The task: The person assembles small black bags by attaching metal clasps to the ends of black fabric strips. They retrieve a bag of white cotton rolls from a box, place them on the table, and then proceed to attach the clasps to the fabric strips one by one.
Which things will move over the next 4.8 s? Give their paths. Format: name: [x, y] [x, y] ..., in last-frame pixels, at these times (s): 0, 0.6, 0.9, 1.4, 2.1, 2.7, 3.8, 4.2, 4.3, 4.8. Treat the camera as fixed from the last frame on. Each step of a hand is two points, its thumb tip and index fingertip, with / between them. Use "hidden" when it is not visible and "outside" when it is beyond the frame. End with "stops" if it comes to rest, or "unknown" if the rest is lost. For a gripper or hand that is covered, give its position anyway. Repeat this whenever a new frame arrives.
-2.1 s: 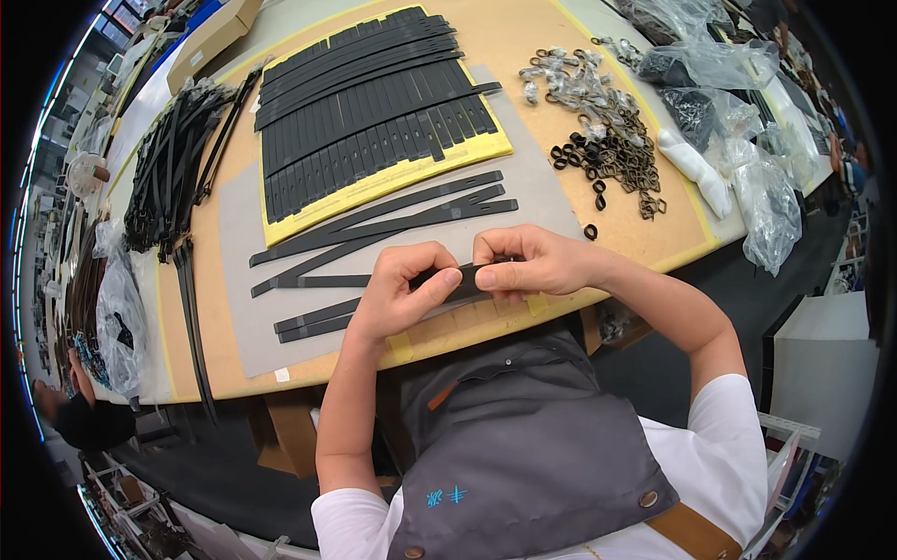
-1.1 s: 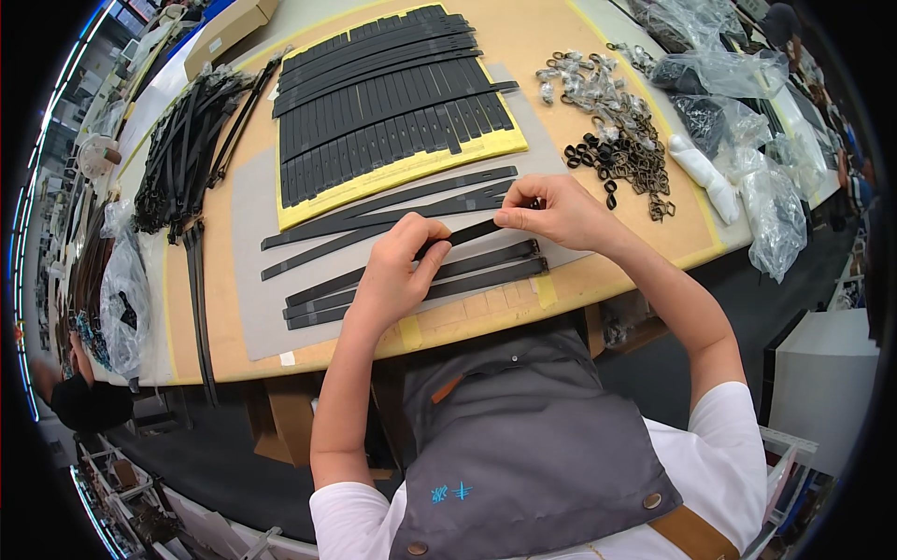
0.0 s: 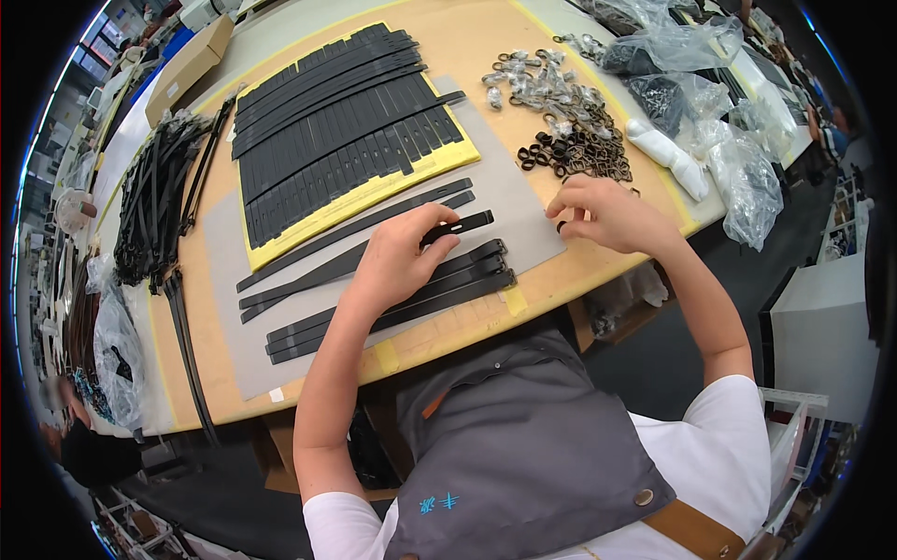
black strap: [367, 262] [375, 265] [373, 265] [371, 276] [368, 279] [368, 282] [362, 292] stops
small black loop: [562, 227] [501, 223] [496, 217] [452, 234] hidden hidden hidden hidden hidden hidden
metal buckle: hidden hidden hidden [620, 203] [601, 214] [603, 219] [477, 251] [450, 257] [449, 257] [455, 246]
left hand: [455, 240]/[451, 218] [465, 248]/[463, 227] [457, 247]/[456, 229] [459, 249]/[456, 222] [440, 251]/[436, 232] [442, 250]/[437, 234] [460, 267]/[450, 252] stops
right hand: [564, 226]/[557, 214] [512, 217]/[499, 211] [499, 224]/[489, 213] [527, 182]/[522, 181] [613, 211]/[608, 206] [605, 223]/[606, 219] [485, 245]/[484, 245] [467, 256]/[467, 247] [465, 257]/[467, 247] [453, 260]/[464, 244]

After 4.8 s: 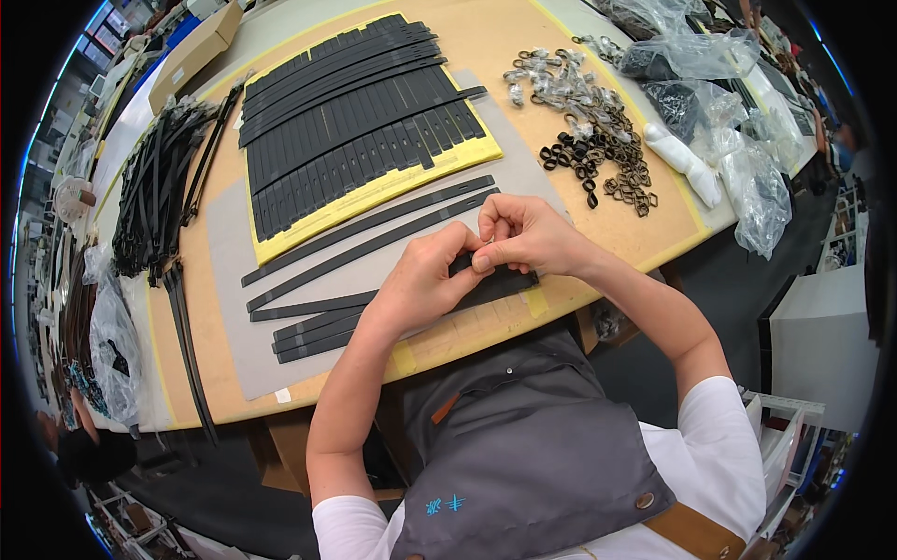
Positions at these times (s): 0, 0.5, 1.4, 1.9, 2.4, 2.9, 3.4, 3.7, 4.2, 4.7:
black strap: [378, 295] [391, 276] [378, 288] [383, 290] [383, 290] [382, 290] [383, 288] [385, 289] [392, 281] [390, 276]
metal buckle: [486, 245] [493, 234] [484, 252] [490, 253] hidden hidden hidden hidden hidden [506, 228]
left hand: [485, 270]/[475, 255] [479, 255]/[470, 234] [483, 267]/[473, 249] [478, 270]/[469, 253] [478, 270]/[468, 254] [480, 270]/[469, 253] [480, 270]/[475, 254] [481, 268]/[475, 246] [467, 255]/[472, 231] [465, 253]/[465, 230]
right hand: [477, 259]/[487, 243] [519, 201]/[504, 208] [487, 250]/[490, 257] [494, 251]/[496, 254] [491, 252]/[497, 255] [493, 253]/[500, 256] [486, 257]/[496, 258] [477, 259]/[491, 268] [473, 233]/[487, 237] [484, 206]/[485, 195]

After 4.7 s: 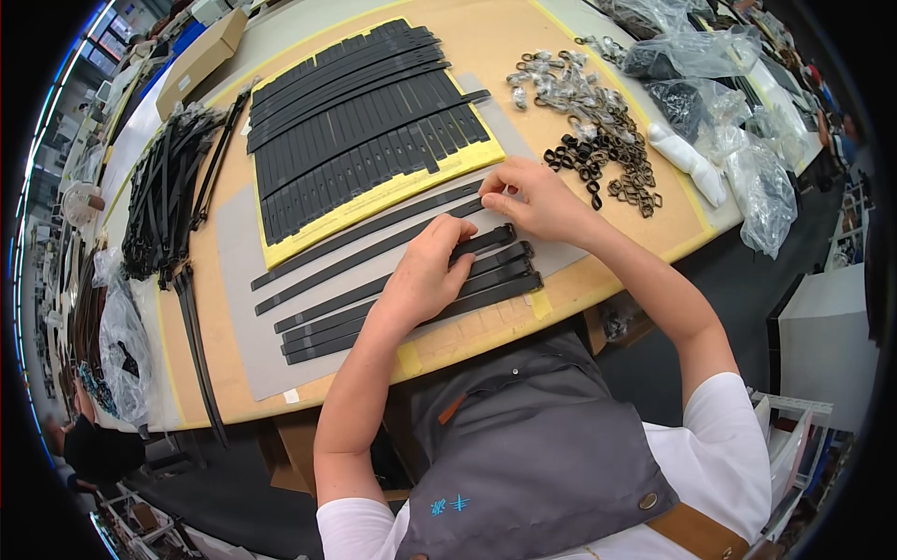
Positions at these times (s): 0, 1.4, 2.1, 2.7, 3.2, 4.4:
black strap: [376, 251] [373, 256] [384, 269] [382, 285] [383, 282] [392, 274]
small black loop: hidden [572, 166] [521, 232] [483, 245] [476, 245] hidden
left hand: [470, 256]/[471, 233] [463, 238]/[463, 215] [480, 251]/[481, 229] [488, 264]/[482, 227] [482, 255]/[475, 235] [472, 254]/[467, 237]
right hand: [489, 209]/[490, 198] [569, 181]/[581, 178] [533, 225]/[522, 221] [487, 244]/[481, 228] [489, 234]/[490, 224] [631, 201]/[635, 196]

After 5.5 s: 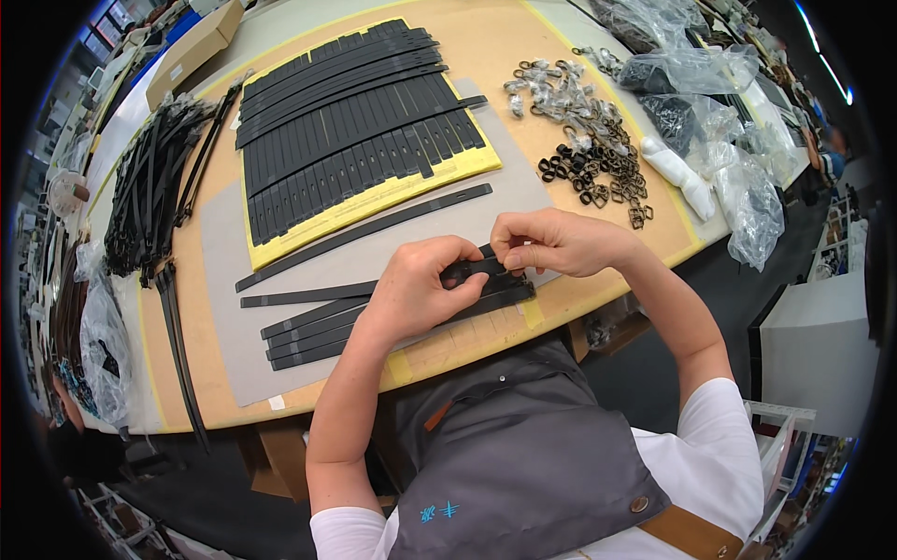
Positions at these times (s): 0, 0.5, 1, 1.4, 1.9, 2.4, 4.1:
metal buckle: [502, 260] [485, 265] [494, 254] [491, 252] [487, 257] [483, 263] hidden
left hand: [478, 279]/[472, 262] [481, 280]/[472, 263] [480, 275]/[468, 252] [478, 274]/[466, 255] [485, 277]/[475, 260] [475, 276]/[466, 259] [446, 275]/[459, 242]
right hand: [506, 263]/[506, 261] [491, 265]/[494, 258] [497, 226]/[493, 229] [519, 242]/[498, 231] [474, 270]/[481, 274] [486, 260]/[489, 268] [477, 253]/[480, 269]

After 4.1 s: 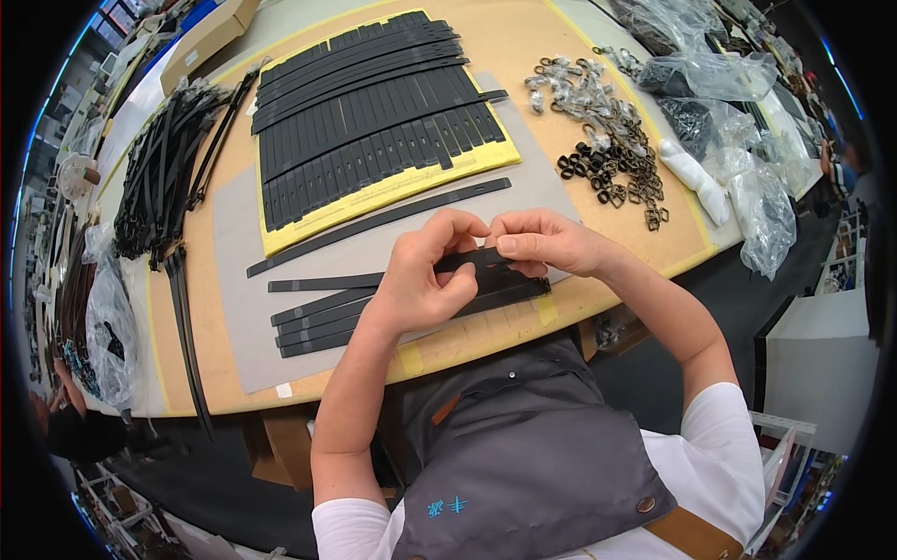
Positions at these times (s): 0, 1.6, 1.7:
black strap: [377, 220] [375, 247] [374, 247]
left hand: [462, 268]/[477, 235] [467, 228]/[465, 204] [469, 229]/[466, 205]
right hand: [495, 246]/[497, 263] [572, 174]/[578, 169] [571, 175]/[576, 170]

